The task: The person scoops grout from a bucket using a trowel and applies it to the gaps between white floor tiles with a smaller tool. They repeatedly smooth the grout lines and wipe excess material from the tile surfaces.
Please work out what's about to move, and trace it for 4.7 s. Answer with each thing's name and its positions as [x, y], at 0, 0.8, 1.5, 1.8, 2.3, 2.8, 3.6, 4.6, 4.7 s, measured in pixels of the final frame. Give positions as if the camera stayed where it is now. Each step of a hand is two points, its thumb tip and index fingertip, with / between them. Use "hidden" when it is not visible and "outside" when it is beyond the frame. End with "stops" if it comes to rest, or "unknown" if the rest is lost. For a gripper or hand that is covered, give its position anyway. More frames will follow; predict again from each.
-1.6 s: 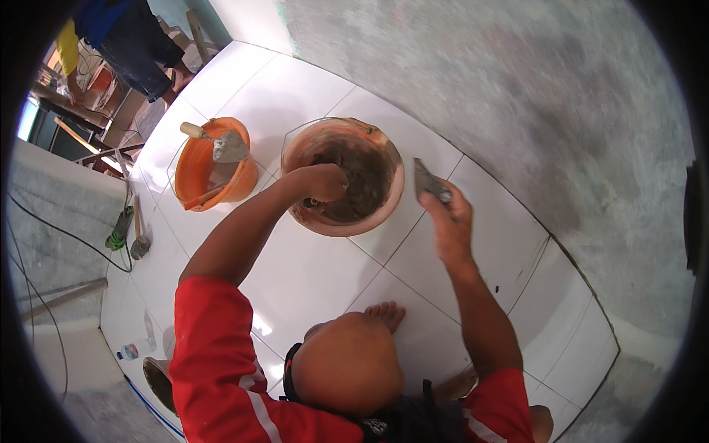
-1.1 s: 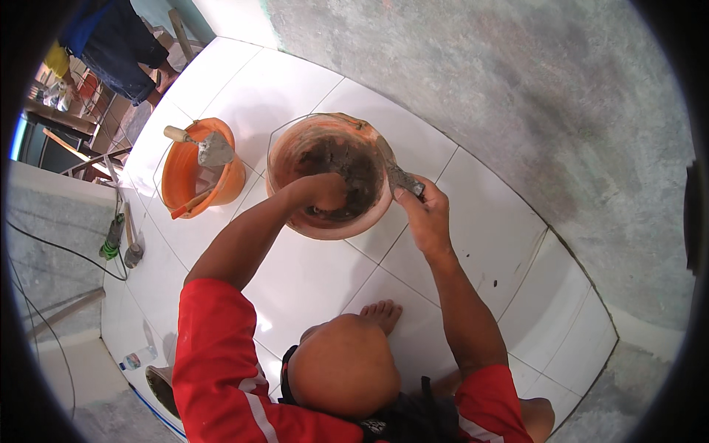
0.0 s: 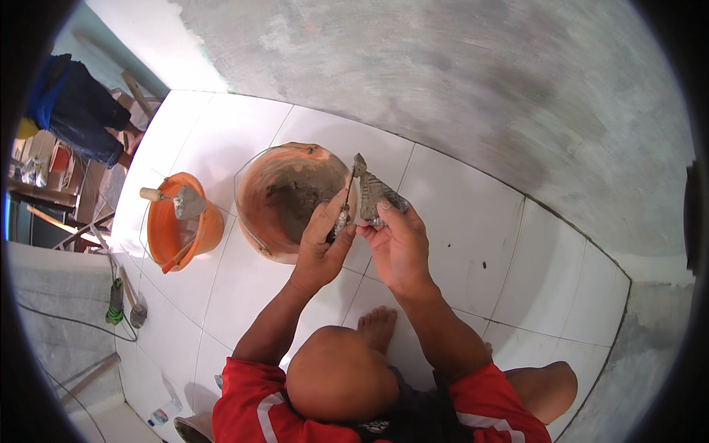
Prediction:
narrow metal putty knife: [343, 213] [376, 244] [367, 244] [363, 243] [363, 243] [368, 243] [388, 233] [391, 244] [388, 243]
small gray rubber grout spreader: [376, 197] [516, 225] [527, 205] [492, 188] [481, 182] [524, 204] [410, 213] [425, 256] [430, 254]
left hand: [352, 231]/[345, 192] [377, 260]/[379, 246] [367, 258]/[371, 249] [362, 257]/[365, 249] [363, 257]/[367, 249] [366, 257]/[370, 249] [385, 241]/[392, 237] [390, 251]/[396, 246] [387, 249]/[393, 243]
right hand: [385, 202]/[379, 195] [518, 228]/[517, 227] [524, 200]/[525, 208] [492, 189]/[497, 193] [478, 183]/[483, 183] [519, 203]/[518, 211] [415, 224]/[413, 205] [437, 263]/[430, 252] [441, 260]/[434, 249]

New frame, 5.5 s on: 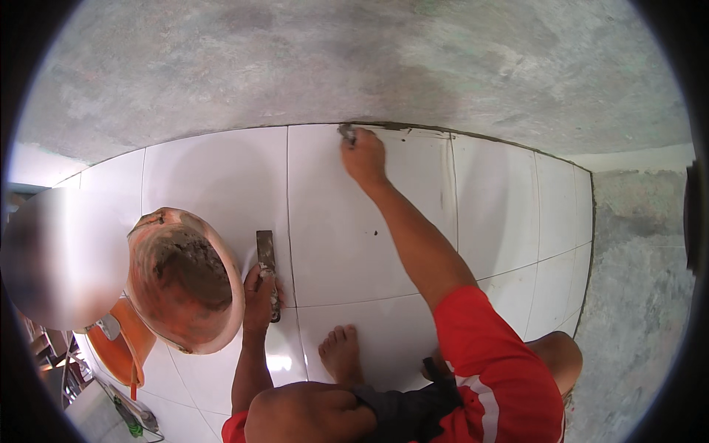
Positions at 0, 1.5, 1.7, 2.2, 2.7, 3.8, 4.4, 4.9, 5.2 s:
narrow metal putty knife: [267, 266] [273, 265] [273, 263] [294, 269] [302, 275] [266, 262] [269, 260] [272, 261] [267, 261]
small gray rubber grout spreader: [348, 134] [358, 128] [326, 131] [303, 236] [346, 241] [344, 143] [324, 135] [466, 149] [400, 139]
left hand: [271, 276]/[272, 266] [276, 278]/[276, 268] [278, 275]/[279, 264] [295, 275]/[302, 267] [299, 280]/[308, 271] [270, 272]/[271, 262] stops
right hand: [351, 140]/[359, 140] [349, 130]/[357, 132] [320, 140]/[327, 141] [319, 246]/[305, 229] [361, 255]/[346, 239] [350, 151]/[357, 146] [325, 135]/[331, 134] [451, 151]/[453, 153] [398, 143]/[404, 141]

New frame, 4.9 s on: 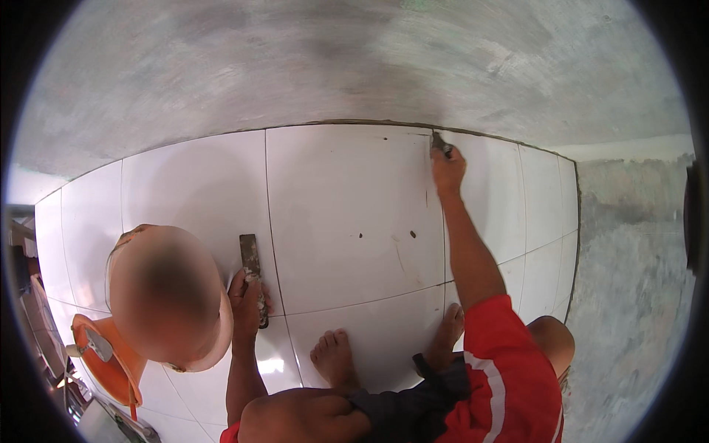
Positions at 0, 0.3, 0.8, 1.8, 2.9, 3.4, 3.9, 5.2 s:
narrow metal putty knife: [251, 271] [246, 273] [259, 274] [265, 271] [247, 289] [246, 295] [260, 289] [180, 326]
small gray rubber grout spreader: [440, 144] [372, 138] [279, 193] [332, 277] [363, 142] [342, 139] [240, 157] [216, 265]
left hand: [252, 284]/[252, 272] [251, 284]/[252, 276] [264, 282]/[267, 276] [265, 279]/[268, 267] [251, 298]/[254, 293] [249, 306]/[252, 301] [268, 309]/[267, 295] [194, 297]/[196, 293]
right hand: [425, 147]/[427, 149] [370, 142]/[377, 139] [283, 205]/[281, 194] [341, 291]/[331, 279] [360, 149]/[362, 151] [335, 145]/[342, 149] [245, 163]/[254, 164] [222, 277]/[212, 261]

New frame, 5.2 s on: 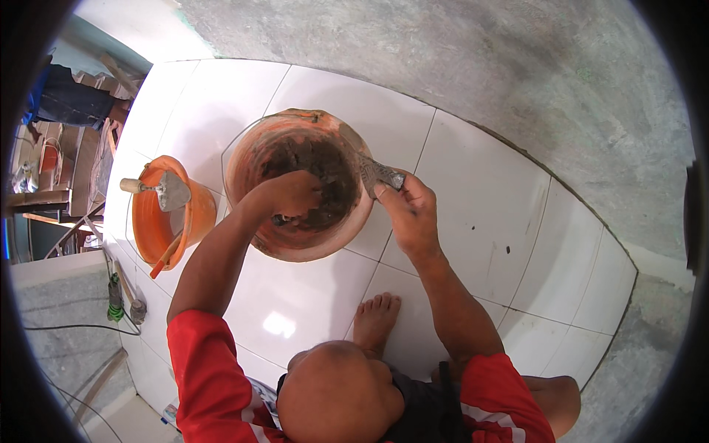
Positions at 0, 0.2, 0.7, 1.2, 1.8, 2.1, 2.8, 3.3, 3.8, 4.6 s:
narrow metal putty knife: [281, 219] [318, 201] [319, 190] [409, 200] [376, 225] [374, 224] [375, 226] [373, 227] [375, 224] [404, 228]
small gray rubber grout spreader: [380, 176] [379, 176] [399, 179] [440, 198] [510, 160] [462, 131] [449, 122] [510, 156] [417, 123] [439, 209]
left hand: [316, 201]/[316, 201] [326, 202]/[327, 204] [318, 208]/[325, 183] [394, 236]/[408, 197] [372, 242]/[376, 222] [372, 241]/[378, 220] [371, 241]/[375, 223] [370, 242]/[374, 223] [372, 241]/[374, 220] [403, 228]/[415, 223]
right hand: [381, 187]/[376, 173] [381, 186]/[376, 172] [404, 189]/[396, 175] [456, 212]/[445, 201] [507, 162]/[505, 164] [467, 135]/[471, 139] [446, 126]/[450, 129] [500, 152]/[503, 159] [419, 129]/[418, 129] [448, 232]/[443, 214]

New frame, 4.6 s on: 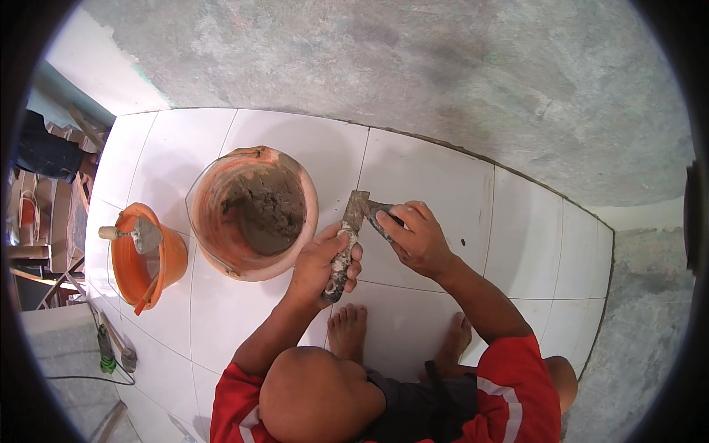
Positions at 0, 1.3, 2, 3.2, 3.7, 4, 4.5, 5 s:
narrow metal putty knife: [348, 235] [323, 235] [320, 237] [261, 234] [246, 248] [258, 242] [271, 231] [304, 215]
small gray rubber grout spreader: [380, 214] [408, 164] [366, 134] [391, 173] [319, 195] [315, 194] [324, 188] [331, 199]
left hand: [346, 234]/[359, 230] [322, 249]/[323, 233] [319, 251]/[323, 245] [263, 249]/[269, 235] [268, 227]/[266, 231] [280, 224]/[280, 232] [274, 226]/[281, 225] [305, 238]/[303, 197]
right hand: [394, 233]/[382, 217] [413, 169]/[411, 167] [367, 138]/[373, 142] [397, 180]/[393, 174] [323, 207]/[317, 190] [322, 205]/[318, 189] [328, 201]/[323, 185] [347, 206]/[336, 205]

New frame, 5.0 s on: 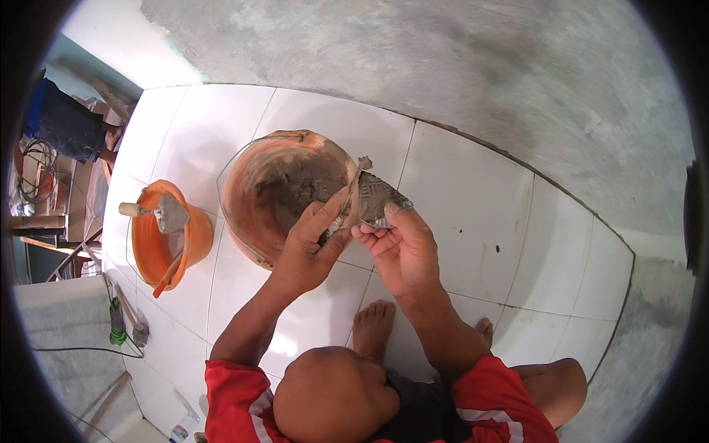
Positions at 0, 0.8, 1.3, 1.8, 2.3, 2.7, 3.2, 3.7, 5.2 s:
narrow metal putty knife: [346, 210] [358, 235] [312, 214] [312, 216] [315, 214] [309, 214] [309, 213] [309, 212] [381, 230]
small gray rubber grout spreader: [379, 197] [469, 159] [415, 129] [428, 128] [462, 148] [429, 132] [518, 171] [411, 123] [415, 212]
faded orange bucket of grout: [288, 199] [288, 199] [264, 174] stops
left hand: [344, 235]/[347, 192] [359, 255]/[358, 235] [316, 230]/[314, 218] [314, 230]/[316, 235] [313, 228]/[315, 228] [312, 229]/[314, 221] [311, 226]/[314, 223] [314, 226]/[316, 218] [371, 231]/[390, 218]
right hand: [395, 207]/[383, 204] [468, 164]/[466, 168] [415, 134]/[420, 135] [424, 129]/[430, 133] [449, 145]/[452, 151] [426, 135]/[431, 140] [513, 168]/[513, 172] [405, 126]/[413, 126] [428, 212]/[415, 209]

